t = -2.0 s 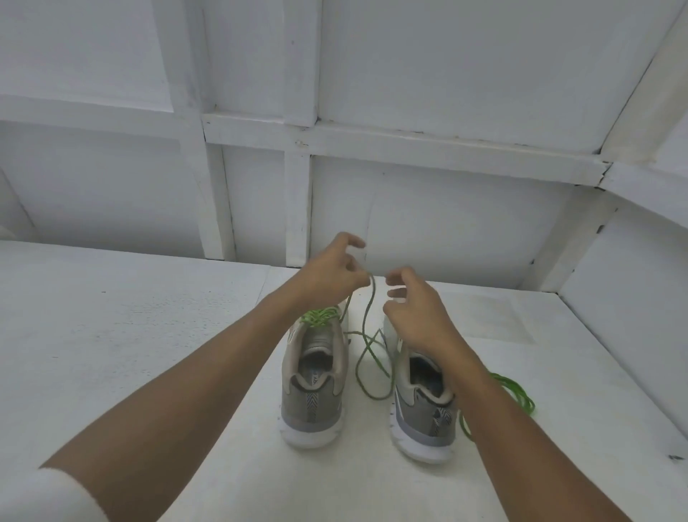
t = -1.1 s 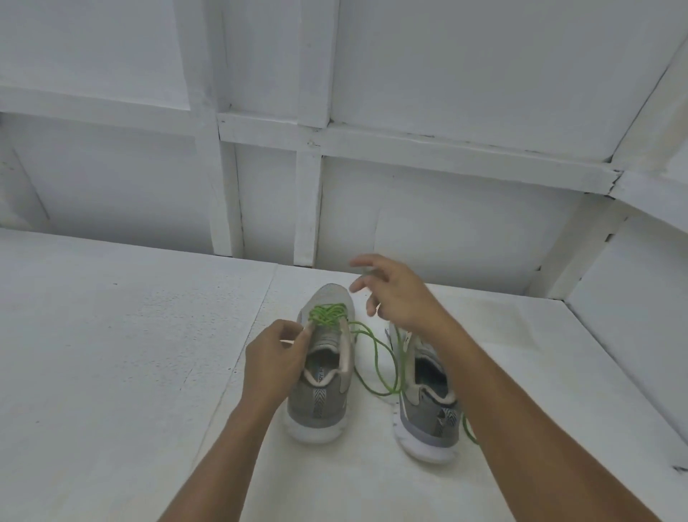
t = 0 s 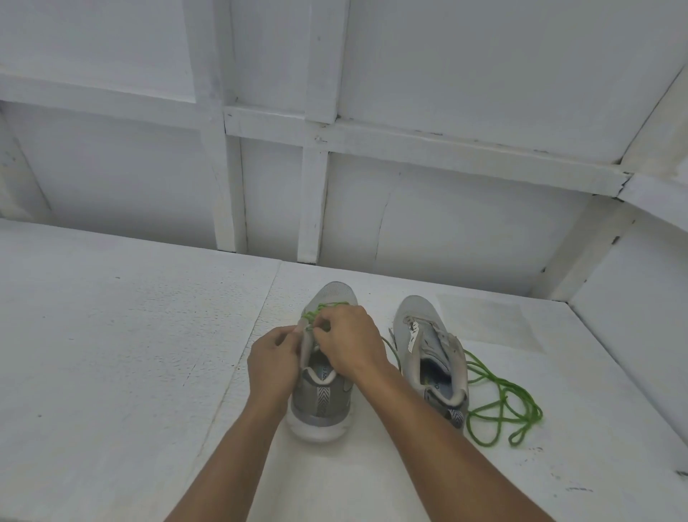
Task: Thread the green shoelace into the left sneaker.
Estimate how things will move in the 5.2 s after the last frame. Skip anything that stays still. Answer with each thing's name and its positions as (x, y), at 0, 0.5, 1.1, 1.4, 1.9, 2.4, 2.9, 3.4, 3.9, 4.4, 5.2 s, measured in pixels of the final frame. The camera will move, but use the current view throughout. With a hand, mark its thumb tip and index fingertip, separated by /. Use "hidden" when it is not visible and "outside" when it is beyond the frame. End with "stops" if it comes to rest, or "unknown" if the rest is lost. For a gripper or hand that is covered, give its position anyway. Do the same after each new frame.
green shoelace: (320, 312) (311, 313) (333, 321) (333, 321) (330, 314) (322, 314) (334, 312) (332, 310) (334, 306) (331, 316) (334, 315)
left hand: (297, 328)/(308, 329) (297, 319)/(306, 327) (246, 254)/(250, 245) (292, 321)/(285, 341) (281, 260)/(284, 265) (352, 266)/(353, 224) (338, 308)/(334, 309) (331, 299)/(330, 299) (325, 291)/(321, 296) (290, 310)/(288, 315) (322, 301)/(312, 315)
right hand: (321, 322)/(314, 323) (321, 322)/(317, 312) (405, 305)/(393, 298) (369, 329)/(366, 322) (370, 313)/(363, 304) (319, 285)/(315, 293) (342, 290)/(348, 295) (328, 318)/(335, 312) (378, 275)/(378, 306) (398, 312)/(415, 322) (353, 323)/(348, 322)

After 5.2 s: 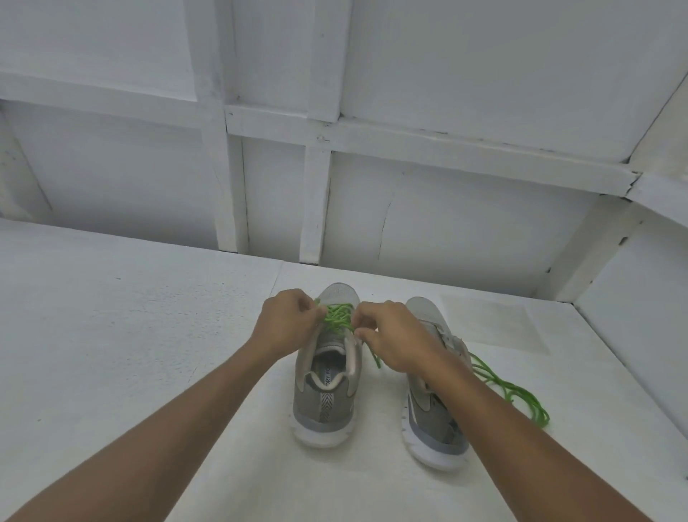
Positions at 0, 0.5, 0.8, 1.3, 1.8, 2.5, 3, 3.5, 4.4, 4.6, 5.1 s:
left hand: (325, 304)/(314, 317) (300, 306)/(297, 314) (301, 306)/(296, 315) (325, 276)/(321, 279) (331, 303)/(333, 296) (329, 311)/(322, 311) (331, 312)/(327, 313) (323, 306)/(319, 309) (313, 312)/(320, 313) stops
right hand: (357, 326)/(352, 325) (377, 331)/(376, 340) (357, 308)/(351, 311) (329, 304)/(323, 298) (338, 303)/(329, 311) (339, 310)/(333, 308) (339, 328)/(338, 324) (348, 324)/(338, 323) (345, 341)/(359, 340) (342, 336)/(351, 342) (349, 335)/(360, 340)

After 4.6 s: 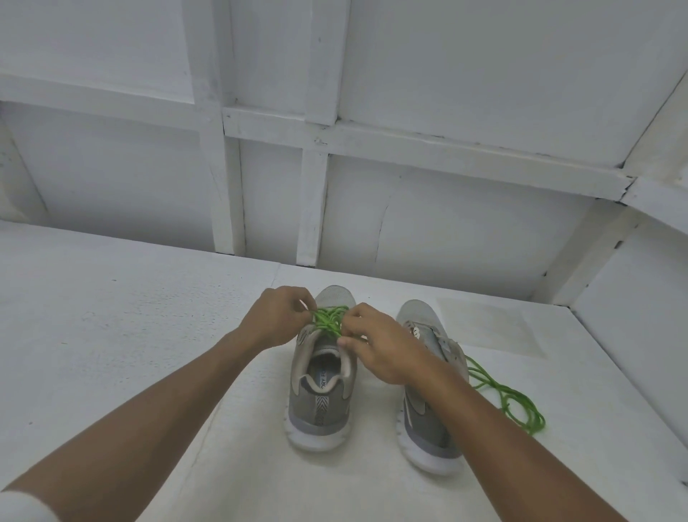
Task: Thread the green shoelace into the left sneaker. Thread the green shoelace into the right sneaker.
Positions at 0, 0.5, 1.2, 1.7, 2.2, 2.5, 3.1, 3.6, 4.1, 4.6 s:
green shoelace: (329, 320) (329, 319) (329, 323) (329, 323) (365, 333) stops
green shoelace: (513, 403) (513, 403) (513, 403) (513, 403) (513, 403) (513, 403) (513, 403) (527, 426) (566, 411) (536, 420)
gray sneaker: (429, 400) (429, 400) (429, 400) (429, 400) (429, 400) (429, 400) (438, 388) (436, 385) (441, 388) (426, 387)
left hand: (307, 314)/(313, 314) (307, 314)/(318, 313) (288, 321)/(297, 318) (292, 321)/(298, 309) (369, 286)/(380, 285) (433, 332)/(425, 315) (415, 345)/(415, 348) (413, 341)/(409, 349) (419, 336)/(416, 343) (420, 321)/(413, 323)
right hand: (338, 339)/(346, 345) (345, 338)/(355, 343) (367, 345)/(368, 348) (369, 348)/(365, 351) (449, 314)/(434, 315) (451, 341)/(457, 337) (486, 343)/(480, 345) (457, 352)/(452, 352) (471, 326)/(466, 325) (446, 329)/(441, 333)

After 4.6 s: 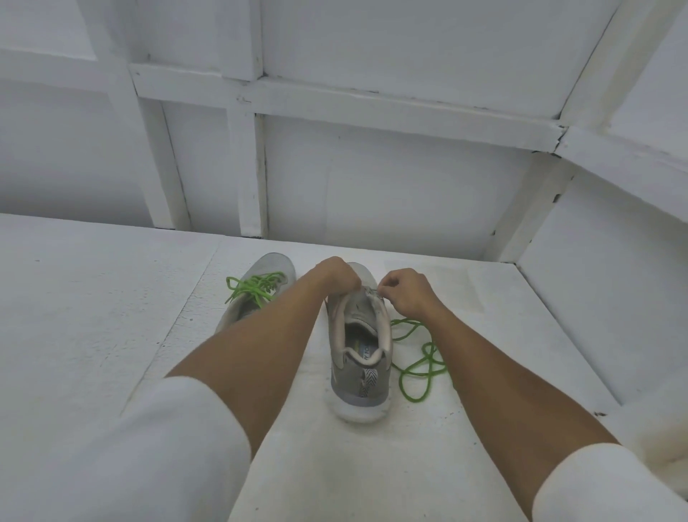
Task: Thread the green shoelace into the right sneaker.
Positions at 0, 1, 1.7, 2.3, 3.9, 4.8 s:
green shoelace: (419, 358) (415, 363) (410, 333) (407, 339) stops
left hand: (356, 282)/(352, 285) (359, 297)/(354, 294) (366, 254)/(360, 255) (341, 284)/(338, 286) (283, 192)/(289, 187) (286, 217)/(288, 218)
right hand: (382, 289)/(378, 293) (372, 286)/(368, 292) (366, 266)/(359, 263) (357, 284)/(354, 287) (362, 287)/(367, 285) (369, 289)/(387, 302)

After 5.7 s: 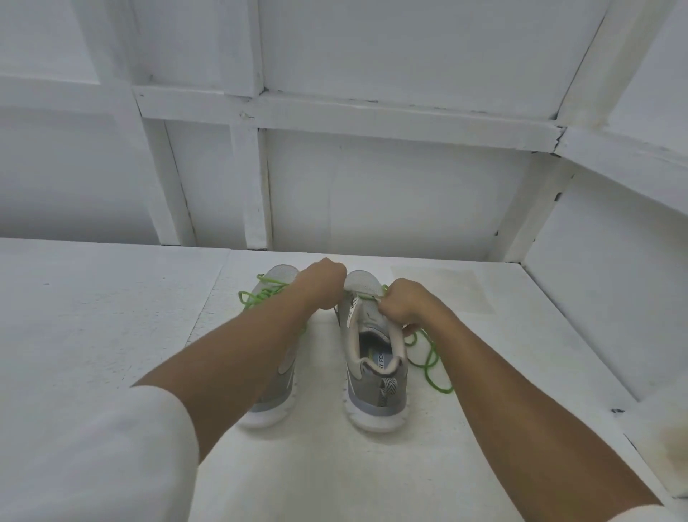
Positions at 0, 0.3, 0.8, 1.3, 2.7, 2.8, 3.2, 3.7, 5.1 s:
green shoelace: (419, 347) (418, 347) (365, 291) (339, 271) (341, 285) (341, 285) (363, 298) (369, 300) (379, 300)
left hand: (330, 290)/(330, 287) (338, 290)/(324, 286) (292, 239)/(296, 236) (336, 214)/(334, 223) (313, 241)/(314, 238) (327, 234)/(330, 236) (368, 286)/(366, 288) (367, 302)/(366, 298) (371, 299)/(370, 291)
right hand: (387, 307)/(387, 317) (386, 302)/(385, 315) (389, 306)/(387, 317) (384, 304)/(383, 316) (377, 305)/(380, 312) (372, 302)/(378, 308) (382, 308)/(384, 309) (385, 314)/(386, 313) (381, 298)/(382, 307)

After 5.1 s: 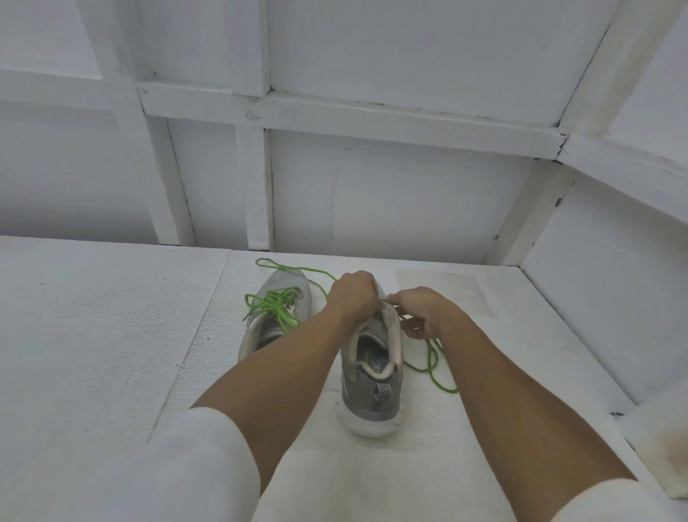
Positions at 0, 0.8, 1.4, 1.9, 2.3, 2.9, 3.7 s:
green shoelace: (385, 303) (407, 320) (415, 317) (407, 302) (414, 277) (415, 281) (408, 317)
left hand: (376, 302)/(376, 295) (358, 299)/(351, 305) (354, 298)/(349, 306) (351, 299)/(348, 306) (350, 299)/(347, 306) (375, 283)/(385, 285) (398, 263)/(397, 264)
right hand: (387, 302)/(388, 311) (393, 295)/(388, 284) (412, 236)/(409, 232) (419, 251)/(414, 253) (453, 225)/(458, 223) (440, 234)/(448, 236) (423, 288)/(409, 275)

